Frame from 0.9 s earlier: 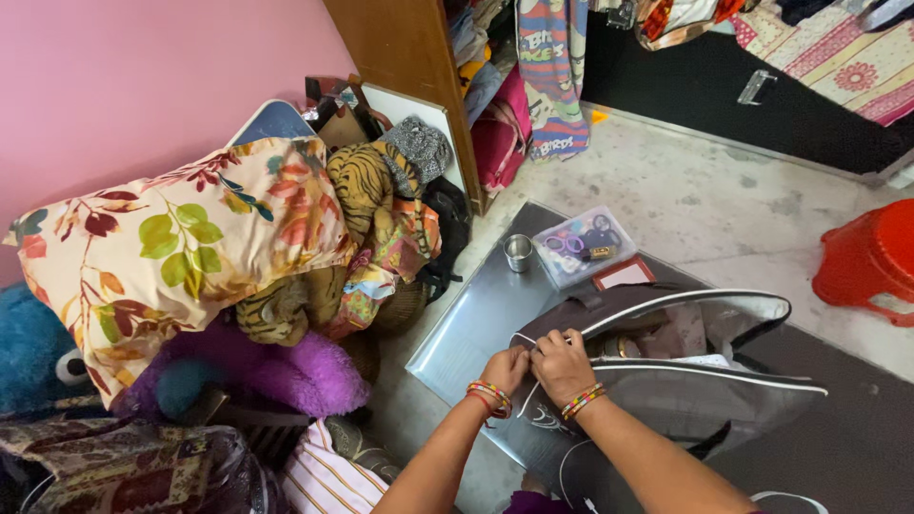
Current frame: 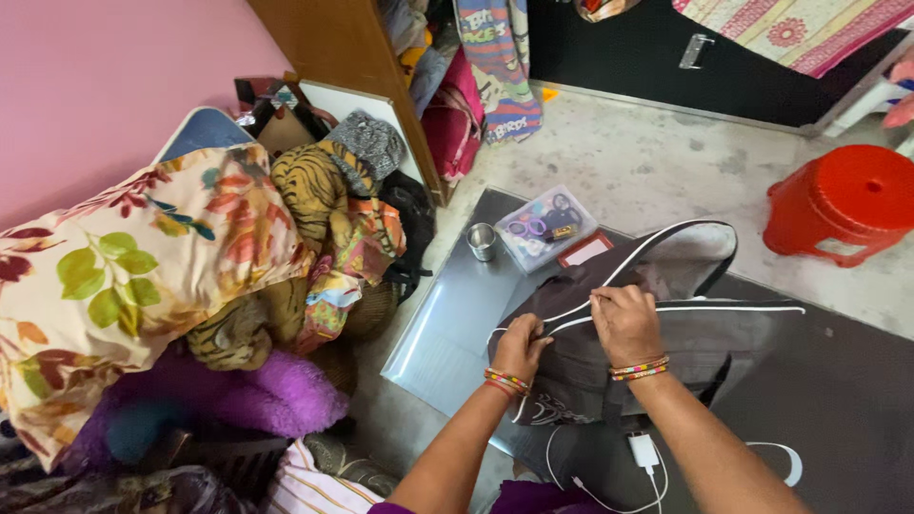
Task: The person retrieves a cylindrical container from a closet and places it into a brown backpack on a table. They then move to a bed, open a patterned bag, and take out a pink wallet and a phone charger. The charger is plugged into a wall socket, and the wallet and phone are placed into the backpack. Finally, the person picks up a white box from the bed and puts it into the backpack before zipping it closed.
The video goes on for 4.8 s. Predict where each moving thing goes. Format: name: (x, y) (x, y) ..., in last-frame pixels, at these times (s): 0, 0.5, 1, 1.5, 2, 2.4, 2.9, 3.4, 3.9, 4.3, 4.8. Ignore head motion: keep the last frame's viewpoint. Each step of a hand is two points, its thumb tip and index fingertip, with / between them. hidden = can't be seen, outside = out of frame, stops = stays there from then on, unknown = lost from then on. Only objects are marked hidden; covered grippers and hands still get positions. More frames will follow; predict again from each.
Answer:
brown bag with white piping: (628, 336) (643, 336) (647, 328) (631, 329) (628, 328) (604, 327) (607, 325) (605, 323) (596, 335) (584, 349) (581, 352)
left hand: (546, 342)/(533, 335) (557, 355)/(540, 339) (647, 335)/(631, 314) (631, 339)/(612, 326) (667, 330)/(640, 301) (709, 322)/(690, 297) (699, 306)/(673, 300) (691, 306)/(664, 299) (682, 312)/(658, 302) (620, 333)/(607, 318) (532, 315)/(512, 317)
right hand: (589, 303)/(593, 304) (665, 302)/(668, 304) (651, 316)/(653, 315) (697, 299)/(699, 301) (733, 291)/(735, 298) (711, 292)/(715, 299) (711, 297)/(718, 303) (707, 311)/(711, 315) (695, 331)/(697, 324) (672, 334)/(679, 338) (636, 351)/(677, 350)

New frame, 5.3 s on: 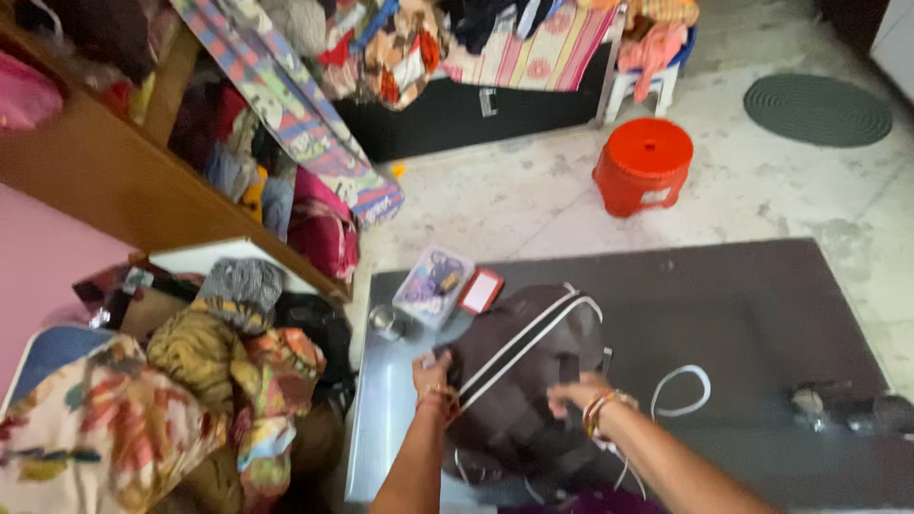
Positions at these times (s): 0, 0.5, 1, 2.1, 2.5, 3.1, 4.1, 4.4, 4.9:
brown bag with white piping: (521, 383) (514, 379) (519, 380) (592, 327) (595, 325) (594, 319) (568, 319) (570, 314) (579, 327)
left hand: (453, 348)/(433, 348) (501, 345)/(463, 298) (543, 346)/(517, 305) (577, 272)/(578, 241) (586, 268)/(574, 237) (589, 262)/(571, 251) (594, 293)/(579, 290) (588, 292)/(583, 288) (580, 287)/(564, 284)
right hand: (553, 386)/(581, 375) (525, 307)/(500, 323) (532, 285)/(523, 301) (624, 212)/(592, 218) (614, 221)/(578, 236) (595, 251)/(593, 266) (603, 321)/(604, 298) (606, 322)/(590, 305) (627, 327)/(602, 311)

